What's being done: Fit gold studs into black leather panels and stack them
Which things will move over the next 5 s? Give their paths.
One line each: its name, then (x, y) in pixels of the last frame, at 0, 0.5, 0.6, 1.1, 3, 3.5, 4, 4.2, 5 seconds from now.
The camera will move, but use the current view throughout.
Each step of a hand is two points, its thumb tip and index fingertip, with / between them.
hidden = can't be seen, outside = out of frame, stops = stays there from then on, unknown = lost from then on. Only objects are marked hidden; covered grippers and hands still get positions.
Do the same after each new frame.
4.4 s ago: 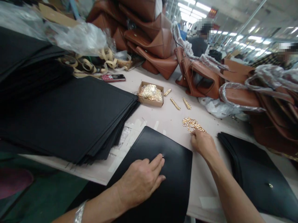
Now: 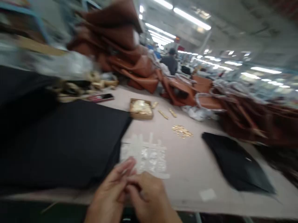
black leather panel: (70, 142) (70, 142) (65, 148) (89, 184) (104, 194) (113, 170) (147, 180) (149, 179) (147, 191)
left hand: (127, 177)/(129, 165) (65, 214)/(87, 200) (49, 222)/(78, 204) (59, 212)/(70, 216) unknown
right hand: (126, 189)/(118, 186) (85, 150)/(83, 153) (77, 145)/(76, 148) (109, 175)/(108, 181) (134, 156)/(137, 152) (140, 150)/(144, 147) (165, 153)/(165, 149) (180, 143)/(176, 139) (177, 134)/(176, 133)

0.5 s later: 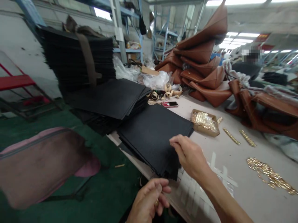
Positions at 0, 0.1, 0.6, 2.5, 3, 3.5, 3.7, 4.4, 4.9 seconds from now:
black leather panel: (156, 136) (155, 136) (165, 170) (171, 186) (185, 172) (210, 205) (213, 206) (211, 218) (206, 217)
left hand: (162, 184)/(167, 183) (156, 183)/(162, 181) (155, 179)/(157, 186) unknown
right hand: (173, 144)/(170, 145) (166, 137)/(164, 139) (182, 174)/(180, 179) (201, 169)/(202, 166) (217, 168)/(218, 167) (240, 190)/(239, 183) (271, 190)/(262, 181) (265, 173)/(259, 170) (234, 201)/(230, 202)

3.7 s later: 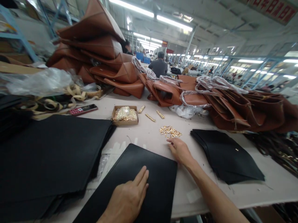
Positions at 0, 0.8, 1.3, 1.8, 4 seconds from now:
black leather panel: (135, 189) (125, 200) (118, 205) (119, 204) (197, 149)
small gold stud: hidden hidden (140, 173) (139, 174) (238, 149)
left hand: (144, 184)/(148, 172) (143, 190)/(147, 177) (142, 192)/(146, 178) (142, 192)/(145, 179) (121, 175)/(133, 168)
right hand: (169, 145)/(165, 142) (166, 136)/(166, 135) (146, 172)/(145, 175) (145, 173)/(146, 176) (231, 166)/(237, 164)

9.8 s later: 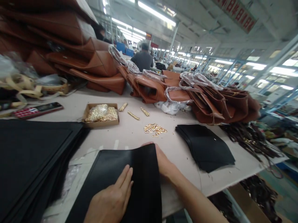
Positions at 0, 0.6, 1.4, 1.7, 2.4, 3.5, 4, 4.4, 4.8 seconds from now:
black leather panel: (121, 189) (124, 189) (130, 208) (131, 207) (128, 212) (149, 165) (207, 140) (206, 143) (203, 147)
small gold stud: hidden hidden (85, 195) (81, 191) (86, 183) (163, 152) (216, 139) hidden hidden
left hand: (126, 186)/(131, 172) (124, 193)/(130, 178) (124, 199)/(129, 182) stops
right hand: (143, 157)/(141, 150) (174, 133)/(172, 133) (128, 175)/(126, 180) (128, 175)/(127, 180) (129, 175)/(131, 172) (180, 186)/(174, 158) (209, 147)/(213, 144) unknown

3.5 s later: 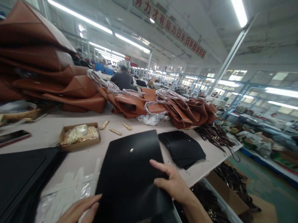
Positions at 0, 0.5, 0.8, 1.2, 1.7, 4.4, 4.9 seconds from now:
black leather panel: (133, 177) (185, 144) (183, 146) (180, 149) stops
black leather panel: (21, 183) (21, 183) (21, 183) (21, 183) (21, 183) outside (82, 209)
small gold stud: (132, 150) (183, 140) hidden hidden hidden hidden (183, 140)
right hand: (156, 183)/(151, 162) (183, 148)/(188, 145) unknown

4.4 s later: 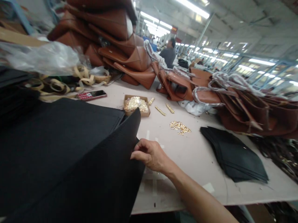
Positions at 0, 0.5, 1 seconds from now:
black leather panel: (95, 183) (145, 173) (145, 176)
right hand: (128, 157)/(135, 155) (165, 146)/(162, 144) (183, 134)/(181, 136)

